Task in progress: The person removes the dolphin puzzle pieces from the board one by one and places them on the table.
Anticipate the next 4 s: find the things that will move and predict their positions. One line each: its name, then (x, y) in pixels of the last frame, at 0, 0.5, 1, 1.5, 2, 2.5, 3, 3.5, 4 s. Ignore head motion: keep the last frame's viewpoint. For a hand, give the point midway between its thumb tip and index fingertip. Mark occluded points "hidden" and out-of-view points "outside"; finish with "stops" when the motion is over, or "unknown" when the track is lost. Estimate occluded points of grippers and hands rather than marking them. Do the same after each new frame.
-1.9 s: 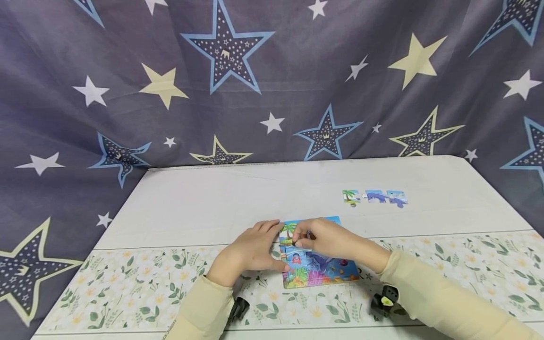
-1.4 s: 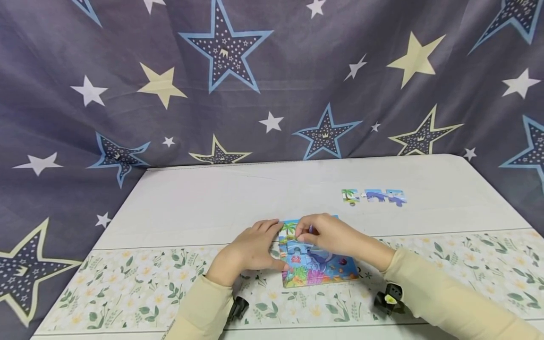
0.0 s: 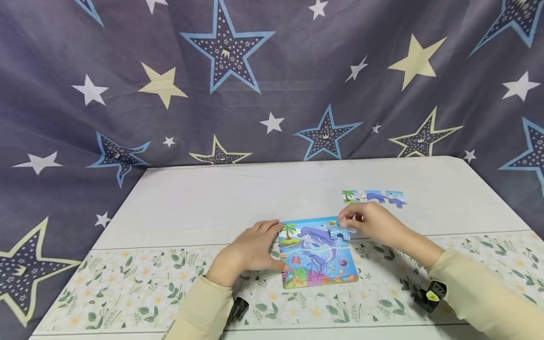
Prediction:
blue puzzle piece with island shore: (342, 235) (354, 219) (357, 214) stops
right hand: (334, 222) (350, 211) (353, 205) (349, 207) (349, 206) (338, 207) (322, 221) (313, 232) (307, 238)

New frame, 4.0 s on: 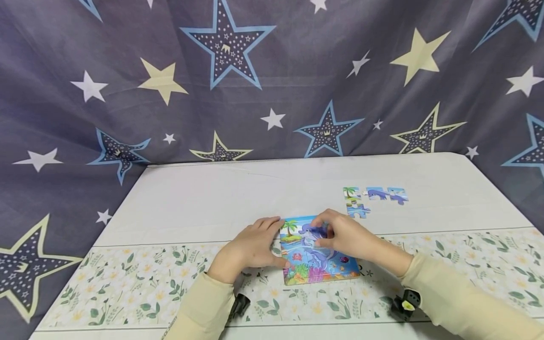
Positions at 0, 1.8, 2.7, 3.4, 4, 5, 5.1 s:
puzzle piece with dolphin bodies: (317, 247) (314, 245) (315, 243) (326, 240) (344, 236) (373, 227) (375, 227)
right hand: (308, 235) (304, 241) (306, 232) (319, 226) (339, 223) (367, 213) (370, 212)

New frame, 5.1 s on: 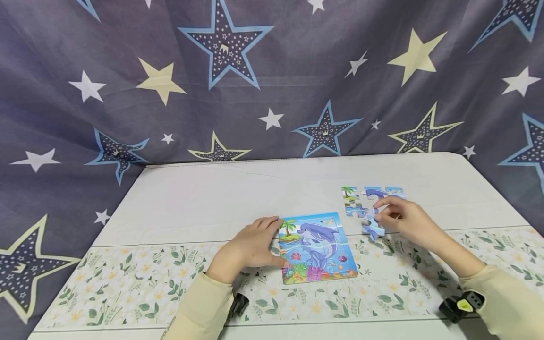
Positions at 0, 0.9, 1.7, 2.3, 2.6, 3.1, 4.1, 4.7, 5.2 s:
puzzle piece with dolphin bodies: (373, 226) (382, 215) (378, 209) stops
right hand: (368, 211) (377, 201) (372, 198) (371, 198) (371, 198) (363, 199) (336, 217) (325, 234) (322, 238)

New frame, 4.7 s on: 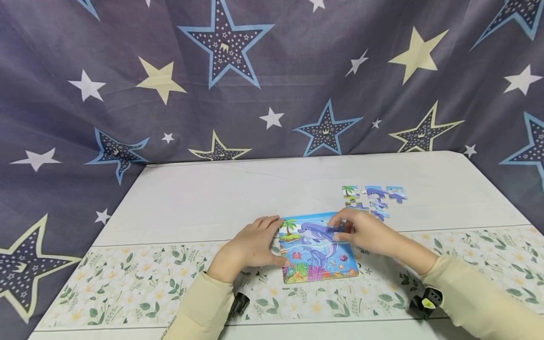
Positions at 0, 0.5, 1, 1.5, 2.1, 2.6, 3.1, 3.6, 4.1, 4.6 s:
blue puzzle piece with dolphin tail and water: (338, 244) (338, 244) (336, 242) (330, 241) (330, 240) (329, 241) (329, 242) (339, 238) (349, 235) (361, 231)
right hand: (326, 233) (323, 238) (322, 239) (320, 239) (322, 235) (323, 238) (326, 236) (334, 231) (343, 228) (357, 224)

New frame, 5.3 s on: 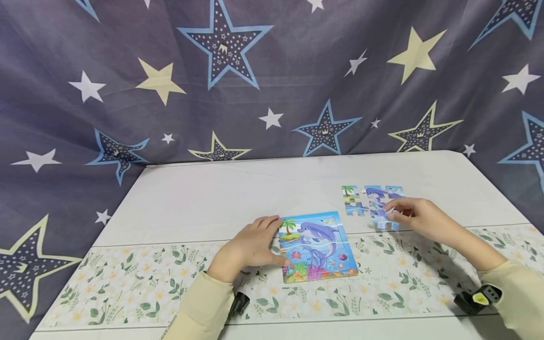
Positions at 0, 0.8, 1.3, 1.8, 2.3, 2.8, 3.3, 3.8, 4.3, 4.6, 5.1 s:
blue puzzle piece with dolphin tail and water: (385, 220) (402, 210) stops
right hand: (380, 212) (393, 201) (394, 204) (392, 207) (392, 203) (373, 207) (350, 218) (328, 232) (307, 240) (299, 246) (291, 257)

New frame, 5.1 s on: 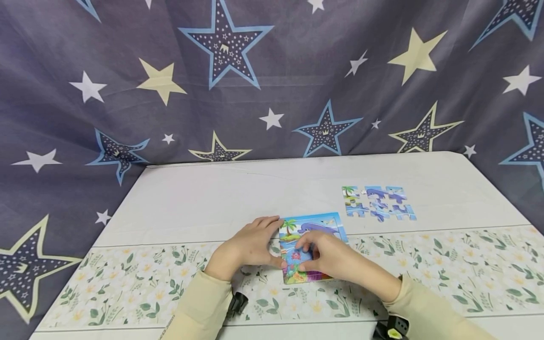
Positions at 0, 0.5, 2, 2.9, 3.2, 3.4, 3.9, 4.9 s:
corner puzzle piece with red fish and coral: (295, 268) (295, 268) (297, 262) (315, 245) (325, 236) (336, 229) (346, 220) (360, 225)
right hand: (292, 258) (290, 261) (290, 249) (308, 234) (318, 224) (328, 217) (340, 210) (352, 215)

